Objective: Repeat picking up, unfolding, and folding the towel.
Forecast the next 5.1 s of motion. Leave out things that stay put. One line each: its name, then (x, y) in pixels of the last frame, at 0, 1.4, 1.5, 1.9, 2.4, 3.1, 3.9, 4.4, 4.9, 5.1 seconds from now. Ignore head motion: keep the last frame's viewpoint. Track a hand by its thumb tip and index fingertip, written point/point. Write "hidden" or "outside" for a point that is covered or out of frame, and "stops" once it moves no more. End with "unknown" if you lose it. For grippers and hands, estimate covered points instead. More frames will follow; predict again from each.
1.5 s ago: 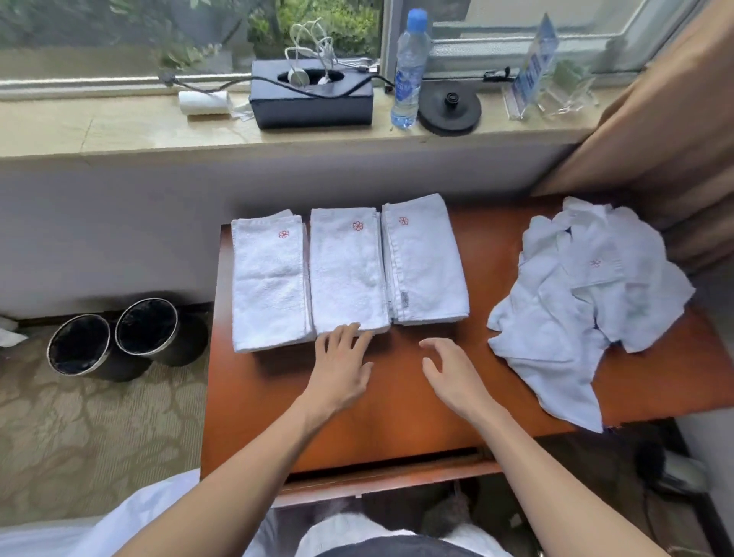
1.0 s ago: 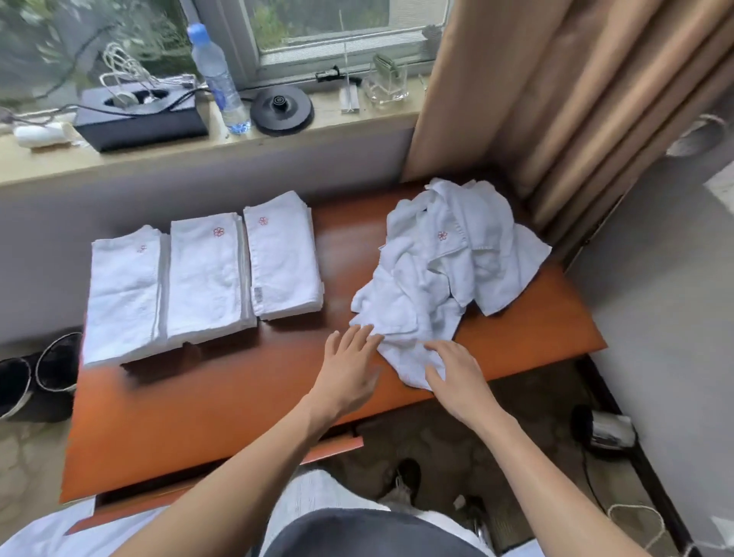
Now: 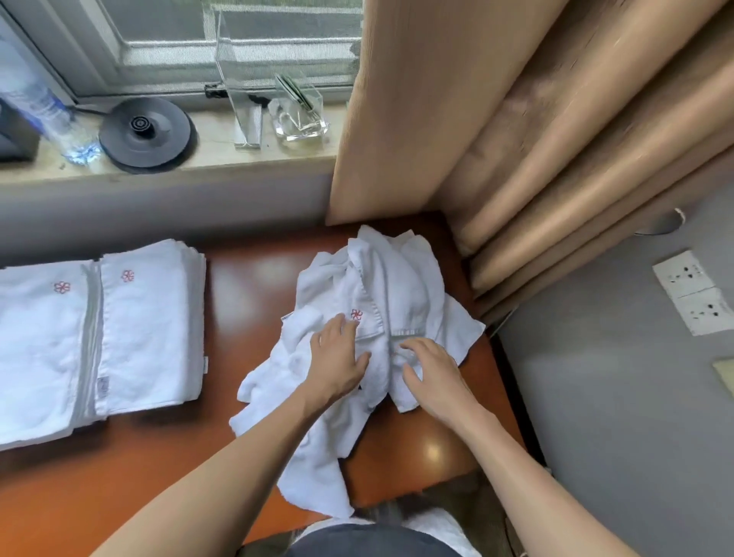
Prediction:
white towel with red flower logo: (369, 308) (461, 307) (466, 294) (496, 286) (495, 278) (526, 279) (485, 285) (510, 289) stops
left hand: (365, 351)/(355, 321) (507, 308)/(485, 281) (514, 299)/(493, 265) (534, 253)/(537, 256) (525, 240)/(519, 240) (529, 230)/(530, 244) (479, 256)/(486, 265) (556, 256)/(553, 272) (561, 263)/(557, 266) (568, 268)/(560, 272)
right hand: (405, 365)/(400, 346) (510, 283)/(507, 292) (516, 280)/(517, 291) (545, 242)/(542, 253) (573, 238)/(575, 252) (592, 221)/(587, 234) (557, 260)/(560, 263) (553, 243)/(540, 239) (544, 265)/(537, 257) (545, 267)/(538, 258)

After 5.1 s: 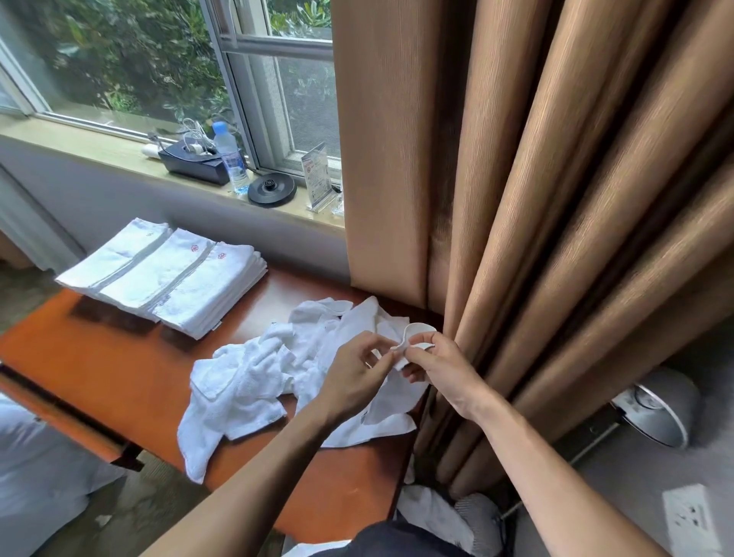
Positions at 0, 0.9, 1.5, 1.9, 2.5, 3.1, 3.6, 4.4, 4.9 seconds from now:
white towel with red flower logo: (401, 377) (390, 376) (382, 375) (397, 404) (367, 399) (256, 394) (162, 378) (111, 326) (69, 290)
left hand: (399, 348)/(398, 353) (375, 354)/(381, 349) (350, 338)/(351, 342) (409, 375)/(397, 346) (363, 343)/(375, 352) (232, 346)/(241, 338) (143, 333)/(152, 334) (72, 291)/(77, 290) (46, 246)/(46, 244)
right hand: (402, 351)/(405, 343) (405, 356)/(400, 353) (410, 369)/(422, 370) (393, 344)/(388, 322) (391, 369)/(401, 367) (295, 354)/(302, 350) (178, 343)/(177, 346) (124, 291)/(135, 282) (86, 263)/(102, 268)

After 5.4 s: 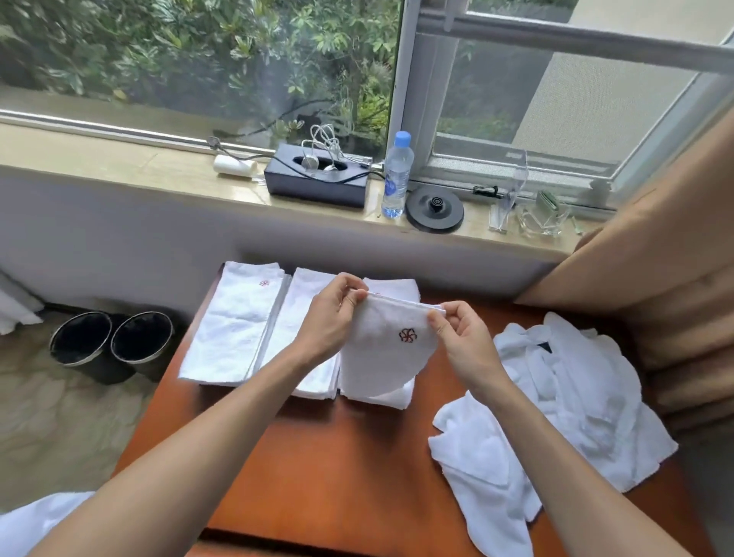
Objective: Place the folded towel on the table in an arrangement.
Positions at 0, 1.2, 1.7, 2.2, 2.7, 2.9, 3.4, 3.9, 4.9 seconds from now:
left hand: (359, 291)/(366, 296) (372, 271)/(376, 273) (374, 308)/(370, 280) (357, 370)/(365, 352) (368, 428)/(373, 408) (400, 460)/(403, 436) (514, 503)/(516, 473) (624, 506)/(613, 474) (615, 428)/(595, 395)
right hand: (431, 311)/(430, 315) (404, 312)/(413, 296) (404, 336)/(421, 323) (399, 371)/(417, 349) (421, 443)/(422, 413) (455, 476)/(455, 449) (592, 531)/(582, 497) (667, 488)/(646, 463) (624, 404)/(610, 395)

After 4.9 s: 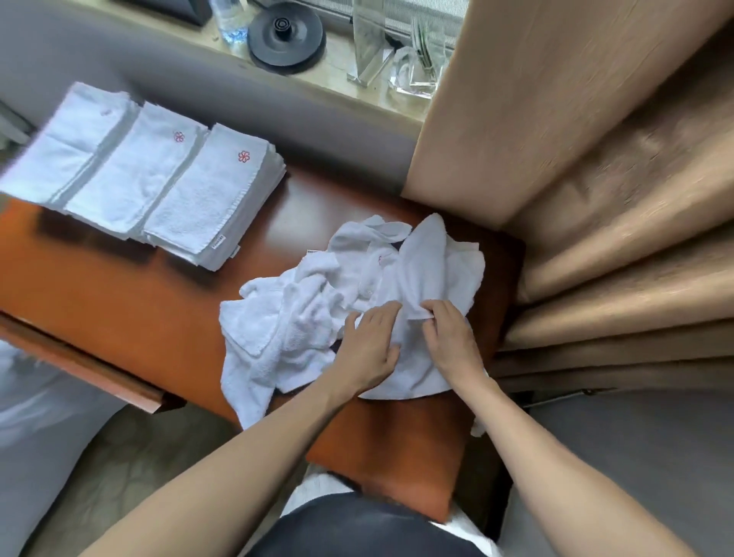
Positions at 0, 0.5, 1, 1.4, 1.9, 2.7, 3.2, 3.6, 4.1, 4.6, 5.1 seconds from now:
white towel with red flower logo: (421, 276) (481, 333) (534, 336) (535, 343) (540, 371) (532, 389) (520, 394) (521, 397) (532, 416) (545, 393) (545, 386)
left hand: (396, 343)/(397, 305) (481, 347)/(490, 322) (541, 377)/(546, 370) (494, 351)/(503, 323) (532, 373)/(522, 379) (552, 386)/(534, 375) (536, 395)/(515, 375) (502, 409)/(537, 394) (572, 402)/(558, 423) (561, 399)/(564, 399) (573, 401)/(572, 391)
right hand: (431, 322)/(424, 310) (541, 336)/(531, 328) (636, 366)/(641, 370) (712, 369)/(707, 368) (679, 381)/(700, 383) (620, 475)/(603, 426) (603, 442)/(597, 432) (624, 430)/(620, 426) (641, 411)/(610, 406) (653, 394)/(623, 393) (618, 386)/(602, 380)

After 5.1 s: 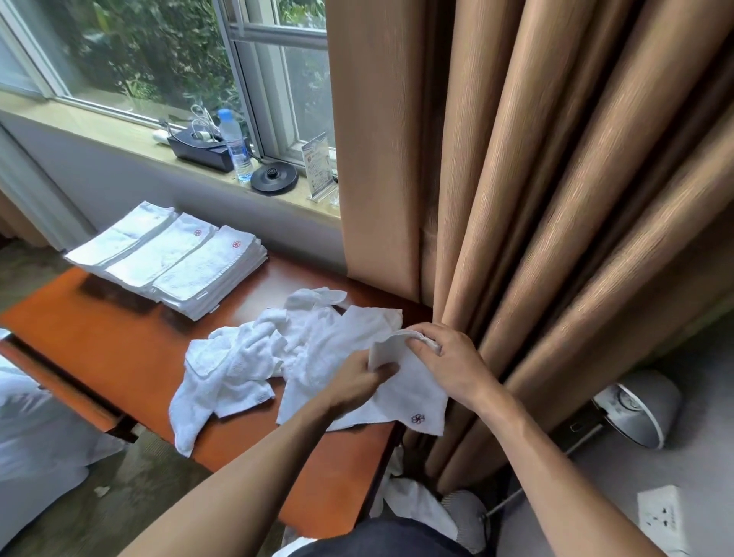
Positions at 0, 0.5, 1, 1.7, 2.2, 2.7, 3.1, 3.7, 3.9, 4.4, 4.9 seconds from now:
white towel with red flower logo: (409, 384) (391, 363) (399, 348) (398, 355) (394, 355) (383, 369) (390, 390) (364, 392) (339, 393) (192, 396) (23, 345)
left hand: (397, 364)/(402, 362) (388, 344)/(382, 353) (384, 325)/(383, 322) (371, 321)/(371, 322) (379, 322)/(382, 324) (370, 327)/(381, 352) (381, 349)/(381, 356) (359, 354)/(356, 365) (346, 371)/(339, 369) (194, 365)/(203, 362) outside/(5, 320)
right hand: (408, 338)/(401, 336) (413, 315)/(412, 311) (412, 336)/(420, 296) (392, 327)/(391, 329) (404, 310)/(414, 310) (379, 345)/(382, 345) (376, 343)/(387, 357) (358, 347)/(368, 360) (339, 346)/(344, 360) (207, 361)/(208, 332) (61, 332)/(70, 318)

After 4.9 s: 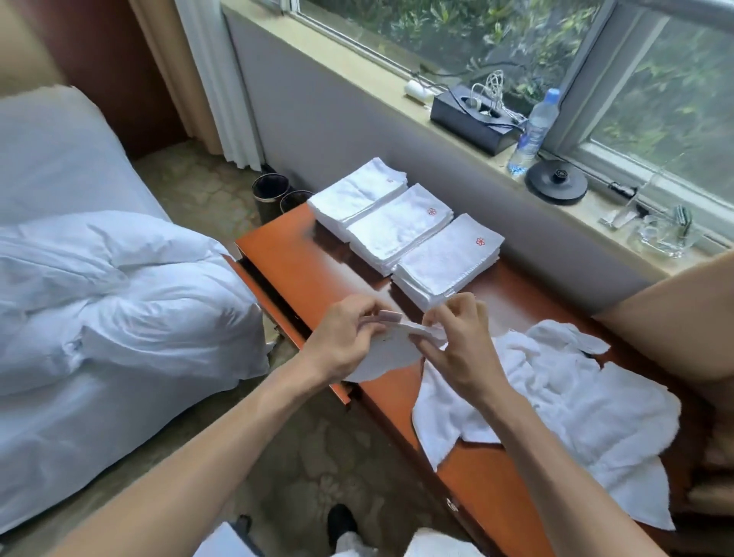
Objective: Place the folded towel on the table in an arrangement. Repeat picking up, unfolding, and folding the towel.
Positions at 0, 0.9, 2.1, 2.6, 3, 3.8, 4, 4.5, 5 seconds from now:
white towel with red flower logo: (390, 347) (340, 210) (354, 167) (375, 176) (388, 194) stops
left hand: (374, 324)/(392, 321) (316, 207)/(324, 209) (361, 150)/(365, 150) (389, 158)/(392, 160) (408, 173)/(414, 173) (375, 207)/(386, 207) (369, 209)/(380, 207) (356, 223)/(371, 220) (362, 250)/(381, 239)
right hand: (414, 339)/(427, 327) (376, 220)/(366, 219) (399, 179)/(396, 178) (422, 178)/(418, 180) (431, 196)/(436, 193) (396, 234)/(406, 222) (392, 234)/(404, 224) (373, 245)/(387, 240) (376, 270)/(396, 263)

